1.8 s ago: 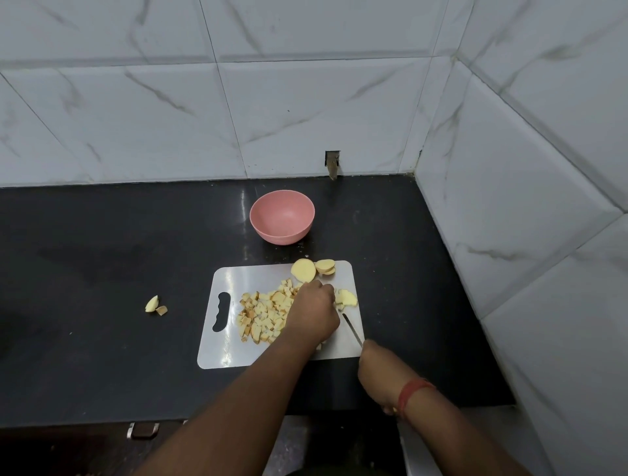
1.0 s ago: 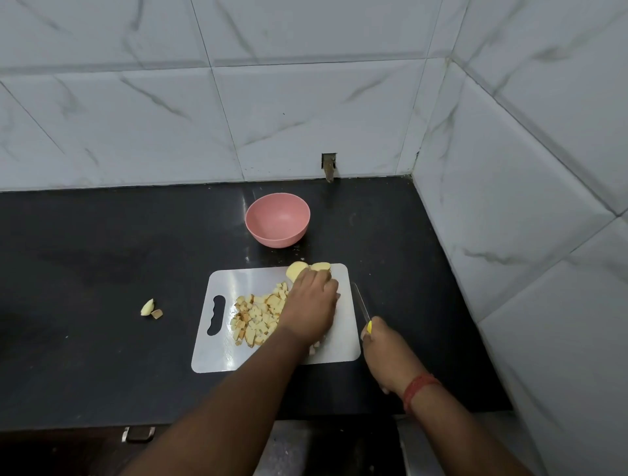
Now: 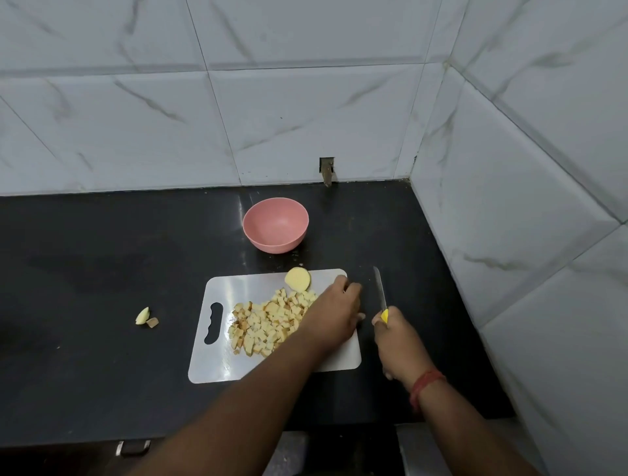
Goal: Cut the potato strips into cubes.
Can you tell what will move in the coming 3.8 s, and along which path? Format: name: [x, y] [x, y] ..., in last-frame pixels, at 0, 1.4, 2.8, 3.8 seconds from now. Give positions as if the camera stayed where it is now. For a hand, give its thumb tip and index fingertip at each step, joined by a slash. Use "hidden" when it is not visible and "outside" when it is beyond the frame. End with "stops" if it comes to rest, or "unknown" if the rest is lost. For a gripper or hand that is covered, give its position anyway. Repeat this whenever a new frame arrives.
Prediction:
yellow-handled knife: [383, 302] [401, 302] [390, 308] [386, 310]
small stack of potato slices: [319, 274] [319, 274] [319, 274] [346, 319]
left hand: [361, 311]/[359, 287] [328, 276]/[328, 272] [326, 310]/[326, 293] [342, 320]/[343, 309]
right hand: [379, 316]/[375, 326] [394, 313]/[391, 323] [382, 324]/[380, 330] [378, 323]/[379, 335]

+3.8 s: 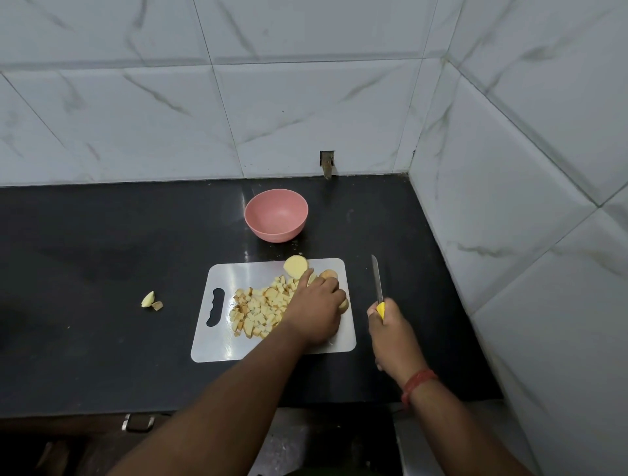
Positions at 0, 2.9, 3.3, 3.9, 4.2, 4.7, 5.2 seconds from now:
yellow-handled knife: [380, 294] [350, 322] [338, 313] [339, 322] [346, 342] [364, 330] [356, 324]
left hand: [338, 305]/[340, 295] [332, 306]/[329, 298] [331, 305]/[328, 298] [329, 305]/[327, 300] [330, 305]/[329, 300] [324, 307]/[348, 293] [339, 303]/[337, 286]
right hand: [372, 306]/[373, 318] [362, 317]/[351, 340] [339, 333]/[333, 321] [326, 364]/[334, 375] [334, 399]/[355, 403] [371, 353]/[365, 353] [364, 356]/[366, 338]

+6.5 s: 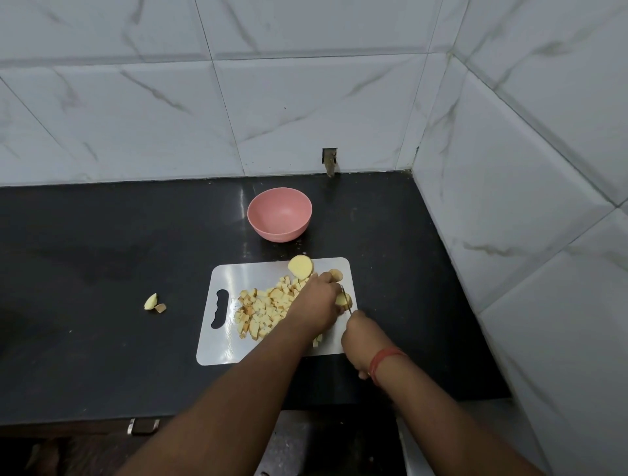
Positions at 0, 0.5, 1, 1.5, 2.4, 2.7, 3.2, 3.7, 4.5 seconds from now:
yellow-handled knife: [349, 308] [361, 340] [358, 339] [355, 337] [343, 314] [355, 337] [343, 318] [346, 334] [372, 300]
left hand: [342, 300]/[342, 288] [343, 302]/[341, 287] [339, 302]/[335, 294] [338, 302]/[333, 293] [336, 301]/[331, 299] [335, 303]/[332, 296] [330, 299]/[329, 294] [330, 298]/[329, 294] [334, 301]/[338, 295]
right hand: [349, 332]/[350, 326] [358, 376]/[364, 379] unknown

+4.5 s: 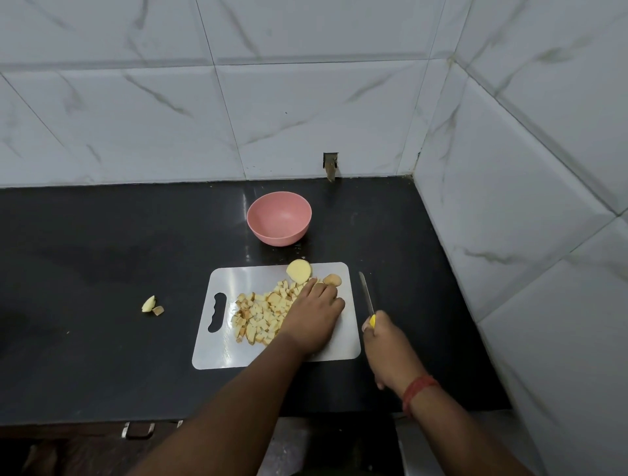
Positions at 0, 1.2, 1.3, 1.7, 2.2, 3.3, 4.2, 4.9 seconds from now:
yellow-handled knife: [370, 306] [364, 302] [367, 301] [372, 300] [372, 298] [354, 310] [354, 321] [345, 311]
potato end piece with brown skin: [332, 280] [332, 280] [332, 280] [338, 286] [347, 294] [342, 301] stops
left hand: [332, 307]/[336, 300] [342, 308]/[325, 276] [338, 305]/[319, 280] [340, 289]/[338, 275] [337, 292]/[342, 294] [339, 296]/[337, 294] stops
right hand: [369, 323]/[369, 333] [361, 315]/[362, 324] [364, 314]/[364, 323] [368, 314]/[368, 325] [370, 314]/[371, 324] [364, 335]/[360, 332] [350, 363]/[352, 350] [340, 361]/[353, 363]

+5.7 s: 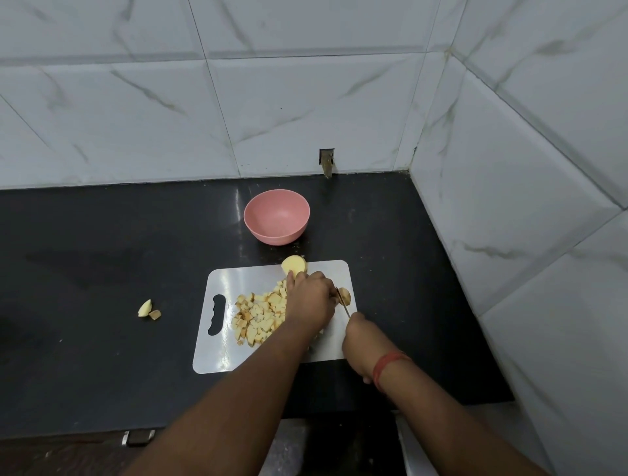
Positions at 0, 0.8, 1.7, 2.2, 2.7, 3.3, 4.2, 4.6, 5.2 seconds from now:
yellow-handled knife: [346, 310] [369, 320] [363, 318] [359, 322] [361, 312] [351, 310] [347, 310] [355, 322] [344, 313]
left hand: [334, 292]/[333, 292] [332, 295]/[342, 277] [343, 296]/[338, 288] [345, 296]/[340, 287] [342, 299]/[346, 286] [341, 296]/[339, 292] [340, 294]/[339, 289] [339, 297]/[334, 287] [335, 292]/[334, 286]
right hand: [355, 313]/[348, 318] [371, 349]/[371, 349] [367, 344]/[362, 339] [372, 353]/[369, 337] [376, 342]/[376, 316] [362, 376]/[371, 362] [360, 370]/[368, 355] [383, 325]/[371, 339] [334, 380]/[368, 366]

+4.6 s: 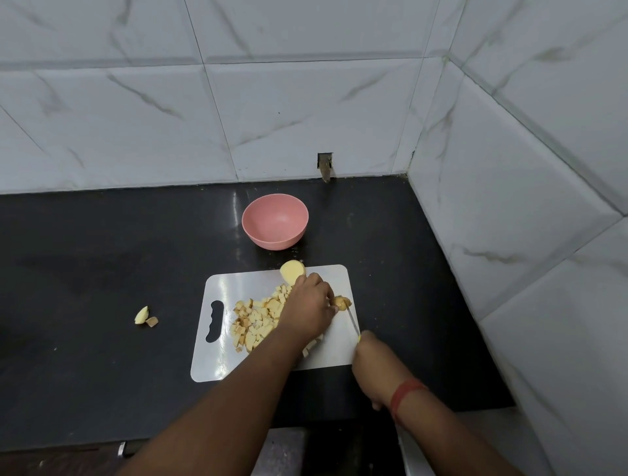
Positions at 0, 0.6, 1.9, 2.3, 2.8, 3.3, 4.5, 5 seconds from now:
yellow-handled knife: [355, 328] [343, 319] [372, 316] [361, 318] [346, 324] [362, 317] [371, 335] [354, 317]
potato end piece with brown skin: [341, 302] [341, 302] [327, 304] [321, 304] [321, 304] hidden hidden hidden
large round potato slices: [291, 271] [291, 271] [291, 271] [298, 273] [296, 274] [349, 301] [345, 316] [345, 314]
left hand: [338, 302]/[333, 292] [334, 298]/[333, 291] [318, 288]/[322, 278] [291, 279]/[302, 257] [286, 280]/[298, 258] [345, 303]/[349, 280] [342, 323]/[335, 301] [341, 322]/[341, 294]
right hand: [383, 331]/[371, 346] [334, 388]/[368, 373] [372, 331]/[372, 340] [361, 337]/[361, 342] [349, 341]/[348, 344] [360, 332]/[356, 340] [371, 352]/[369, 358] [365, 347]/[359, 341]

